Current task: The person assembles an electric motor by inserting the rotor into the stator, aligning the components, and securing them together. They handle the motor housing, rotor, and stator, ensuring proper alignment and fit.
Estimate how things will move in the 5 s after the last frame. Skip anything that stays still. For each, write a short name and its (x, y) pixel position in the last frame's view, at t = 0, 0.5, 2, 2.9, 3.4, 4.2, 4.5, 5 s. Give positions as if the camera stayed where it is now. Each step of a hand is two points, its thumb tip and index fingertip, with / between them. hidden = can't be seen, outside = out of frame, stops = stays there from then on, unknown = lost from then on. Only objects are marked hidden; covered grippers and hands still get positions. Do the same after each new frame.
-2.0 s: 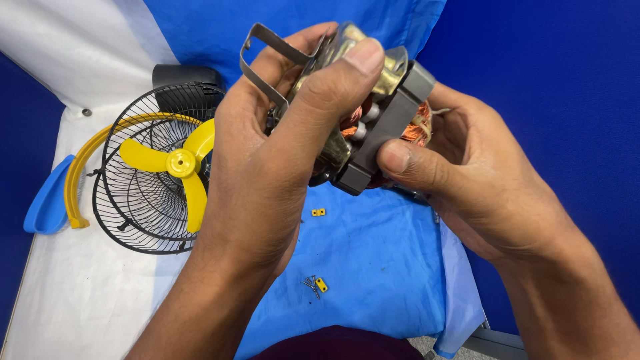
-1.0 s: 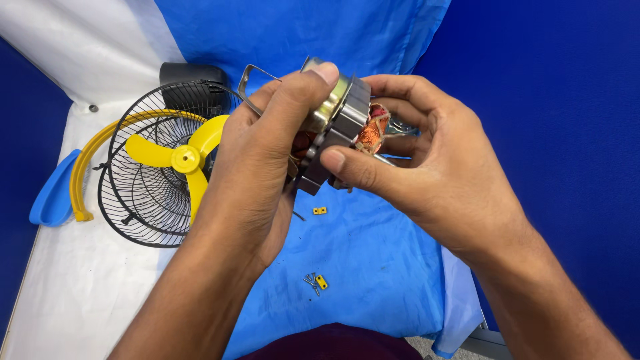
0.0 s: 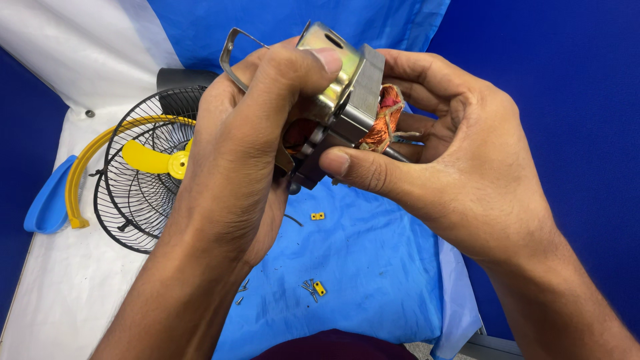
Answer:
electric fan motor with brass housing and copper coils: (335, 105) (347, 93) (338, 95) (346, 92) (354, 96) (342, 69) (357, 65) (388, 13)
left hand: (316, 59)/(340, 85) (324, 18)/(346, 37) (309, 57)/(331, 13) (376, 153)/(341, 57) (377, 148)/(356, 104) (336, 10)/(343, 48) outside/(374, 44) outside/(444, 10)
right hand: (330, 163)/(354, 63) (331, 171)/(379, 31) (321, 153)/(358, 53) (359, 168)/(399, 52) (371, 143)/(408, 55) (330, 115)/(357, 17) (376, 115)/(363, 38) (474, 110)/(404, 31)

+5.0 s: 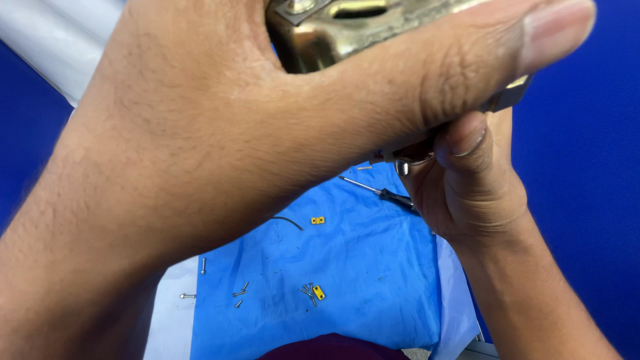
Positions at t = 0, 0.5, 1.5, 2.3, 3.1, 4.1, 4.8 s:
electric fan motor with brass housing and copper coils: (390, 35) (429, 99) (384, 65) (382, 51) (373, 45) (409, 62) (442, 66)
left hand: outside/(443, 34) (427, 36)/(418, 71) outside outside outside/(339, 30) (367, 73)/(376, 71) (367, 98)/(381, 88)
right hand: (470, 128)/(406, 50) (471, 130)/(417, 43) (430, 146)/(420, 14) (442, 102)/(400, 29) (438, 73)/(383, 38) (470, 125)/(410, 30) (492, 125)/(423, 66)

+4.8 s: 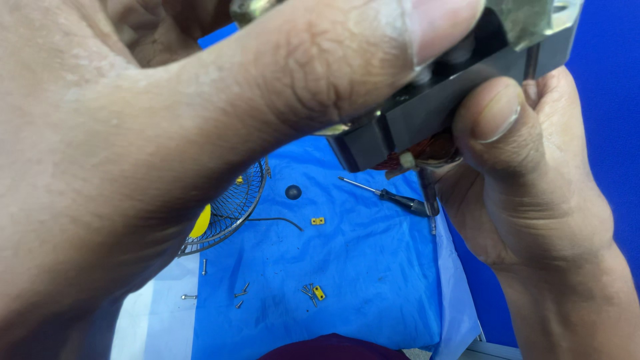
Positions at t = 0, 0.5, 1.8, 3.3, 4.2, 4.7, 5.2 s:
electric fan motor with brass housing and copper coils: (440, 75) (430, 70) (376, 97) (343, 119) (345, 99) (356, 102) (351, 98)
left hand: (363, 107)/(377, 96) (361, 115)/(374, 100) (366, 77)/(369, 26) (327, 131)/(321, 65) (402, 118)/(336, 41) (411, 128)/(365, 36) (398, 129)/(351, 36)
right hand: (493, 139)/(421, 74) (493, 143)/(427, 58) (415, 138)/(379, 81) (391, 164)/(354, 75) (372, 178)/(372, 63) (390, 176)/(378, 79) (397, 165)/(369, 92)

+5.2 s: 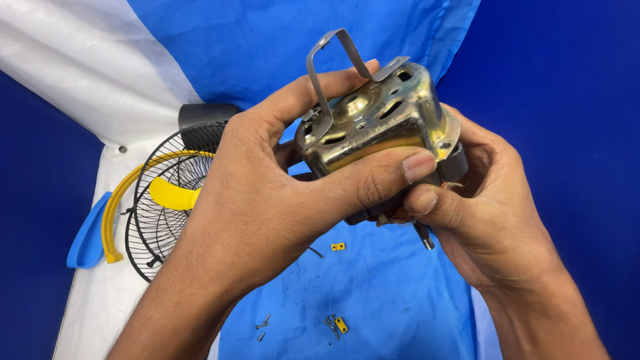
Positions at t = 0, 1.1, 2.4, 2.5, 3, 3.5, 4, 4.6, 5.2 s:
electric fan motor with brass housing and copper coils: (378, 135) (390, 93) (316, 98) (312, 105) (308, 123) (322, 104) (320, 108) (331, 115) (329, 90)
left hand: (422, 168)/(373, 79) (461, 142)/(390, 9) (295, 55)/(320, 67) (294, 81)/(305, 66) (302, 110)/(293, 74) (329, 104)/(298, 42) (342, 114)/(296, 49) (351, 113)/(304, 52) outside/(308, 64)
right hand: (424, 194)/(392, 119) (434, 175)/(412, 70) (334, 117)/(353, 50) (337, 121)/(348, 63) (336, 132)/(344, 87) (356, 136)/(337, 76) (359, 145)/(343, 89) (370, 156)/(340, 98) (365, 117)/(342, 64)

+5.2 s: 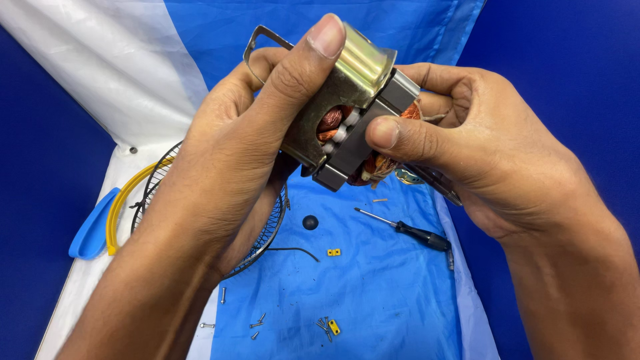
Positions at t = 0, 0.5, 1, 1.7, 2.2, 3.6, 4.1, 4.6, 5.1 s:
electric fan motor with brass housing and copper coils: (350, 110) (334, 109) (331, 116) (313, 142) (324, 125) (327, 115) (330, 101) stops
left hand: (324, 12)/(332, 86) (323, 35)/(336, 72) (337, 97)/(337, 88) (309, 130)/(315, 125) (272, 76)/(325, 95) (293, 60)/(331, 87) (284, 44)/(329, 83) (278, 40)/(331, 76) (353, 92)/(332, 75)
right hand: (382, 135)/(360, 89) (364, 116)/(351, 98) (380, 80)/(340, 122) (319, 178)/(345, 118) (329, 147)/(344, 99) (333, 141)/(350, 84) (322, 159)/(362, 59) (317, 163)/(362, 61) (326, 161)/(378, 54)

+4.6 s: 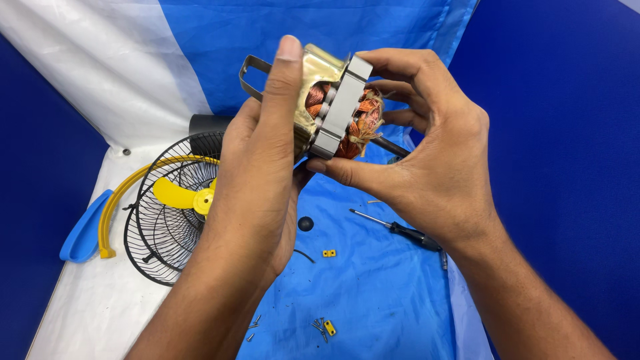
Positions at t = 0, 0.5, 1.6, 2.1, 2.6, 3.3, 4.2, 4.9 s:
electric fan motor with brass housing and copper coils: (328, 103) (330, 100) (319, 165) (339, 113) (332, 116) (336, 114) (337, 114) (330, 120)
left hand: (277, 39)/(330, 76) (354, 94)/(331, 75) (280, 123)/(309, 121) (373, 26)/(339, 47) (350, 41)/(338, 57) (371, 62)/(351, 57) (376, 64)/(345, 54) (365, 74)/(348, 72)
right hand: (315, 165)/(362, 62) (325, 163)/(378, 55) (329, 179)/(318, 142) (375, 150)/(360, 67) (355, 128)/(354, 75) (366, 133)/(361, 74) (361, 130)/(361, 75) (360, 139)/(354, 88)

